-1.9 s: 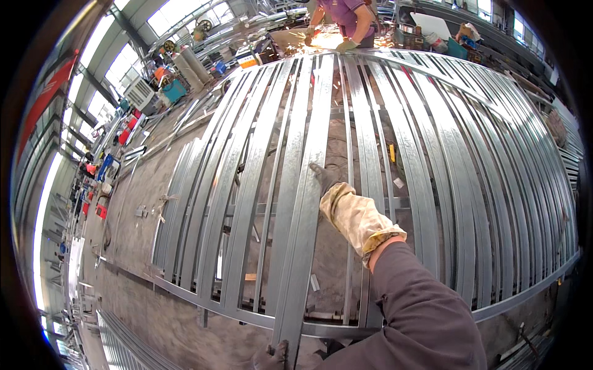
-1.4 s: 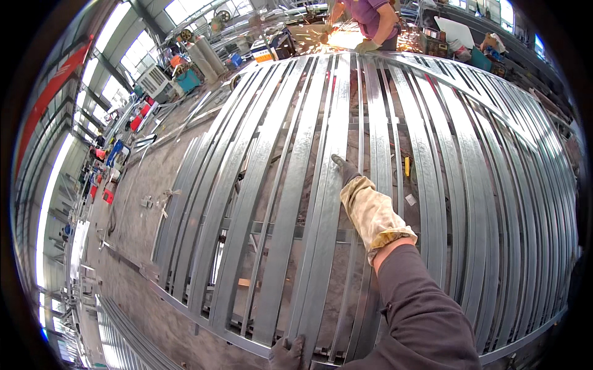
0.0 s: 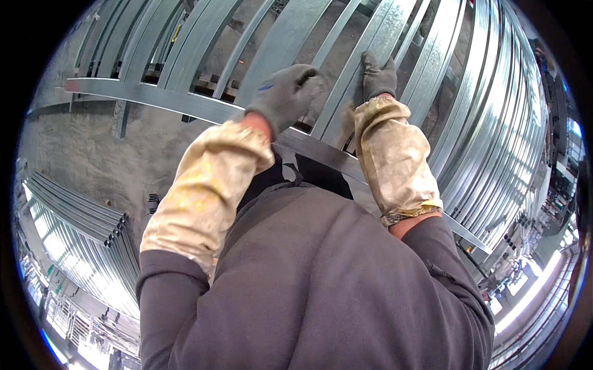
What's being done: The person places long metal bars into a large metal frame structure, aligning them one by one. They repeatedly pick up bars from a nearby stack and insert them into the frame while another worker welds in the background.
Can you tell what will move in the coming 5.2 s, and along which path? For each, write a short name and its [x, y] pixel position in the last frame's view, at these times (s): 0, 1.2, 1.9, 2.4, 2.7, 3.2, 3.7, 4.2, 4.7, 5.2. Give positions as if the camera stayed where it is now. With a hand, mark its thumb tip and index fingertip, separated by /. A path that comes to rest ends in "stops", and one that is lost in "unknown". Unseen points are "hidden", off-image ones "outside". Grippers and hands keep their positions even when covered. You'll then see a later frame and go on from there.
long wide galvanized steel bar: [389, 23] outside outside outside outside outside outside outside outside outside
left hand: [318, 82]/[314, 72] [325, 97]/[321, 93] [294, 115]/[267, 102] [239, 115]/[220, 101] [211, 92]/[203, 81] [193, 77]/[181, 75] [201, 79]/[181, 54] [207, 85]/[187, 52] [198, 101]/[176, 55] [194, 96]/[174, 48]
right hand: [364, 52]/[382, 54] [361, 45]/[370, 57] outside/[343, 3] outside outside outside outside outside [208, 55]/[215, 53] [331, 117]/[343, 109]

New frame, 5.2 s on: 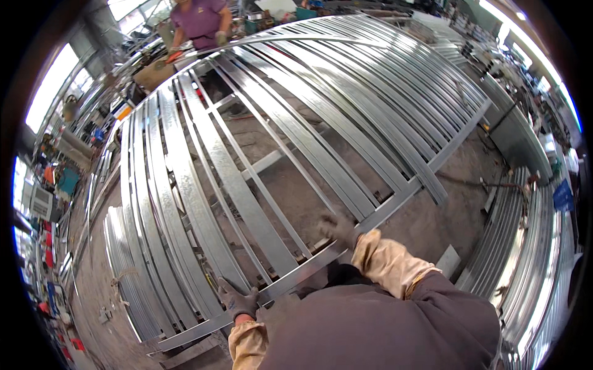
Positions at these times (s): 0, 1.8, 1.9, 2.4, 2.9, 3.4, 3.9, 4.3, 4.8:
long wide galvanized steel bar: [188, 190] [198, 173] stops
wide galvanized steel bar: [296, 38] [249, 140] [250, 140] [253, 135] [276, 174] [275, 174] [271, 171] [281, 151] [281, 151]
left hand: [255, 291]/[218, 278] [317, 223]/[304, 228] [316, 223]/[303, 228] [317, 218]/[302, 220] [288, 254]/[279, 247] [288, 271]/[281, 263] [283, 280]/[274, 269] [283, 285]/[275, 273] [306, 262]/[301, 252]
right hand: [319, 226]/[320, 215] [289, 201]/[291, 200] [290, 201]/[291, 200] [291, 193]/[294, 191] [287, 190]/[302, 192] [287, 191]/[304, 185] [282, 202]/[280, 187] [305, 185]/[303, 178] [423, 183]/[438, 169]

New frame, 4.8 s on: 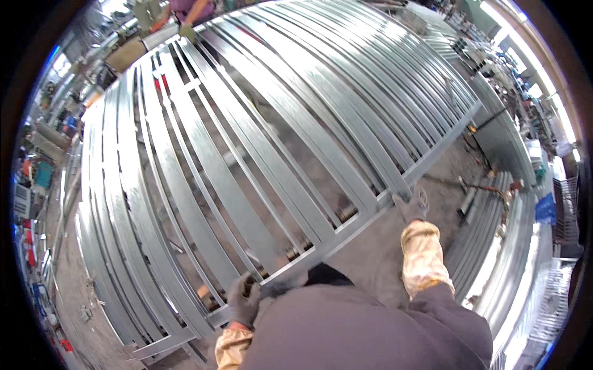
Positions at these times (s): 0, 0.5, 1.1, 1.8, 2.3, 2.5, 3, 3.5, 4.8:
left hand: [256, 287]/[250, 276] [277, 268]/[269, 259] [270, 275]/[263, 266] [274, 273]/[266, 263] [290, 263]/[276, 241] [288, 265]/[275, 245] [287, 264]/[275, 246] [286, 263]/[275, 245] [280, 258]/[273, 245]
right hand: [394, 198]/[413, 182] [335, 206]/[346, 180] [361, 168]/[362, 159] [327, 174]/[334, 166] [322, 174]/[333, 175] [324, 174]/[332, 175] [321, 165]/[325, 168] [378, 206]/[372, 217] [384, 207]/[390, 205]

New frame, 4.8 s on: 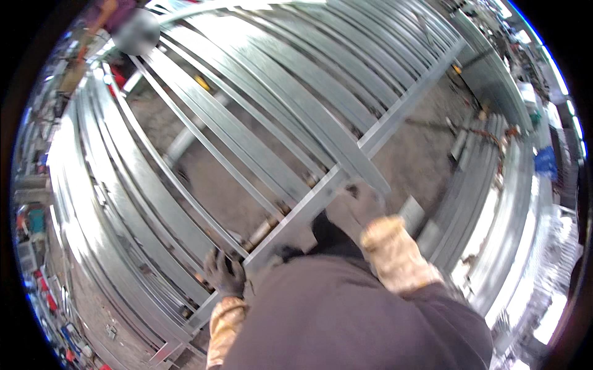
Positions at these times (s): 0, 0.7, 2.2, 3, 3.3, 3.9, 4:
right hand: [337, 192]/[346, 186] [344, 197]/[362, 161] [343, 185]/[354, 154] [340, 174]/[355, 144] [355, 172]/[368, 144] [344, 176]/[355, 148] [341, 176]/[352, 148]

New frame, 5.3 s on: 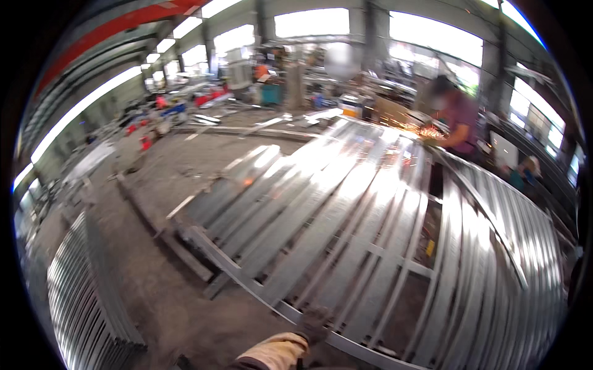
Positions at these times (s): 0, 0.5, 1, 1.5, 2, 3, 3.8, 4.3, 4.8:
left hand: [330, 325]/[330, 316] [328, 331]/[330, 318] [324, 330]/[327, 318] [321, 325]/[324, 315] [324, 319]/[325, 310] [325, 338]/[322, 322] [324, 340]/[328, 326] [330, 324]/[331, 312] [327, 325]/[329, 313]

